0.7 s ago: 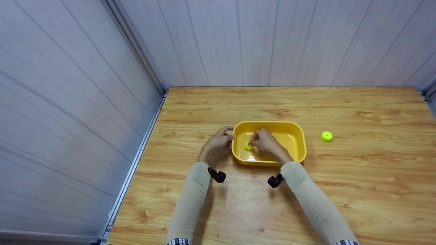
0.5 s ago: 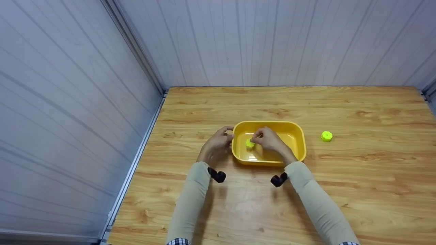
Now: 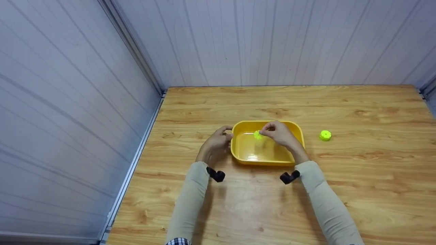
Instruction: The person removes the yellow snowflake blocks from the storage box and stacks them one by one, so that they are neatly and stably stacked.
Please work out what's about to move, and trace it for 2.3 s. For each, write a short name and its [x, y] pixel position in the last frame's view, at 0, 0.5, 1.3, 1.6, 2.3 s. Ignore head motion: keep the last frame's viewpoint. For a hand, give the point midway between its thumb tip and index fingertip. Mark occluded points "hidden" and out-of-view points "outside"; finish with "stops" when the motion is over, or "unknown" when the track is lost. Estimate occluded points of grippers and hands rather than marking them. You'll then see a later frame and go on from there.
yellow snowflake block: [258, 135] [271, 128] [307, 126] [322, 128] [327, 133]
right hand: [259, 131] [272, 124] [310, 122] [325, 125] [329, 130]

